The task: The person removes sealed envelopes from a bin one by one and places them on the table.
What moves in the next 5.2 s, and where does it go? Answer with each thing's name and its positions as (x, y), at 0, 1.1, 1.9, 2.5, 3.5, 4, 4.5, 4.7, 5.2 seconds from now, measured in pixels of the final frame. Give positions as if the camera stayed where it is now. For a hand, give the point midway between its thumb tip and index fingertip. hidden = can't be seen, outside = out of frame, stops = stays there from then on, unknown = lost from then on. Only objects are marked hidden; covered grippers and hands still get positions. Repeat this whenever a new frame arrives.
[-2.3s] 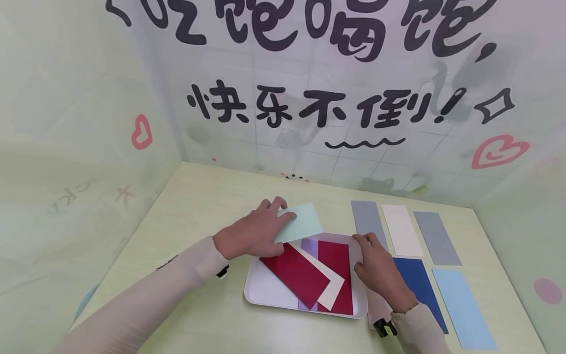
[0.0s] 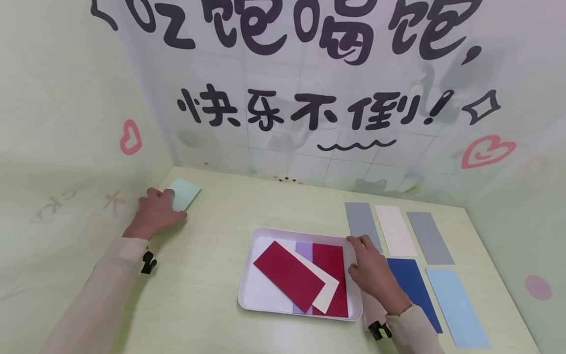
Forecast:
mint green envelope: (178, 199) (163, 209) stops
dark red envelope: (288, 276) (288, 276) (288, 276) (291, 279) (293, 279) (293, 278) (298, 273) (298, 269) (291, 254)
left hand: (171, 203) (189, 203) (260, 232) (284, 274) (284, 277) (288, 277) (291, 273) (291, 270) (287, 256)

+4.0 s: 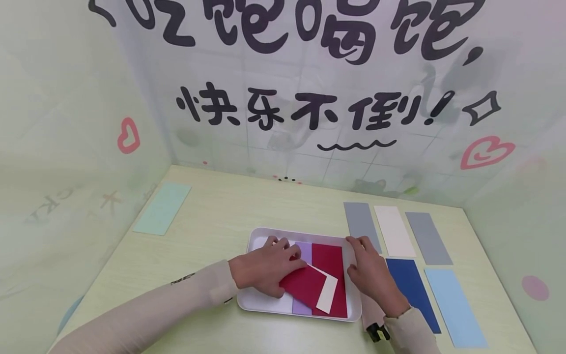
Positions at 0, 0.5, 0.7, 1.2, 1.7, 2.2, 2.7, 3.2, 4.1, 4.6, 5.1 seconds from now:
dark red envelope: (293, 278) (297, 273) (298, 269) (291, 254) (281, 235) (268, 218) (252, 209) (230, 207) (204, 210) stops
left hand: (288, 278) (291, 273) (291, 270) (287, 256) (277, 238) (261, 220) (246, 208) (223, 204) (198, 209) stops

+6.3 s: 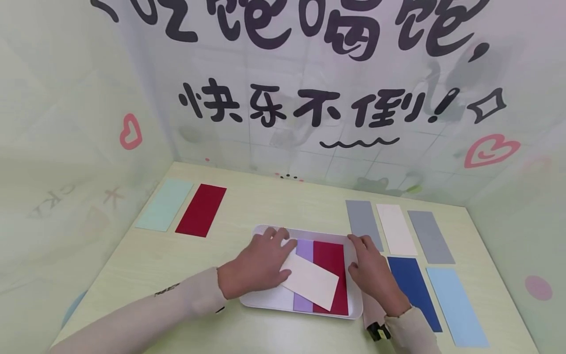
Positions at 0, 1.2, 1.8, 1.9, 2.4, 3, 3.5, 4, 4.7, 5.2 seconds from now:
cream envelope: (302, 279) (303, 280) (303, 277) (304, 276) (308, 268) (305, 256) (290, 232) (276, 215) (258, 202) (249, 202)
left hand: (283, 256) (288, 273) (291, 274) (292, 273) (295, 270) (292, 258) (277, 236) (263, 220) (248, 208) (239, 209)

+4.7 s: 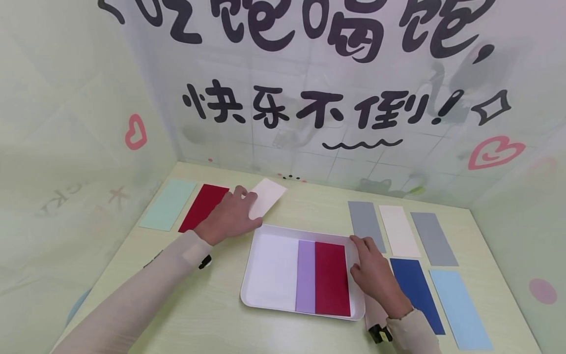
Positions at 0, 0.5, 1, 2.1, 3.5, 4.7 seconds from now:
cream envelope: (261, 203) (252, 203) (247, 208) (245, 210) (242, 215) (242, 215)
left hand: (250, 208) (241, 210) (237, 216) (236, 219) (291, 229) (327, 284)

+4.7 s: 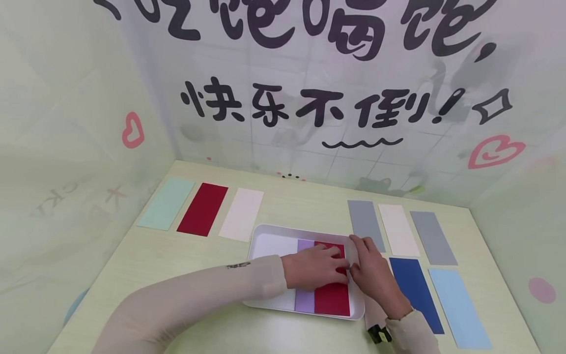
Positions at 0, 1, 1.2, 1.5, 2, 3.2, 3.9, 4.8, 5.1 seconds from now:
dark red envelope: (332, 279) (330, 279) (329, 279) (327, 279) (323, 279) (322, 275) (322, 273) (320, 270) (315, 264)
left hand: (327, 284) (325, 280) (322, 281) (321, 284) (317, 283) (319, 279) (316, 279) (313, 275) (307, 268)

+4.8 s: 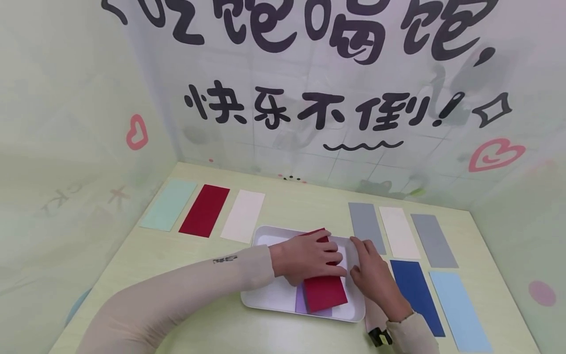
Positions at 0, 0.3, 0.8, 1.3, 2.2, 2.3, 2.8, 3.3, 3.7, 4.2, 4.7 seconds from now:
dark red envelope: (321, 271) (316, 265) (295, 257) (258, 254) (185, 251) (178, 255) (146, 266) (139, 268) (139, 268) (139, 268) (125, 263)
left hand: (314, 276) (308, 269) (288, 260) (257, 252) (185, 246) (177, 248) (141, 263) (132, 263) (130, 261) (133, 262) (175, 251)

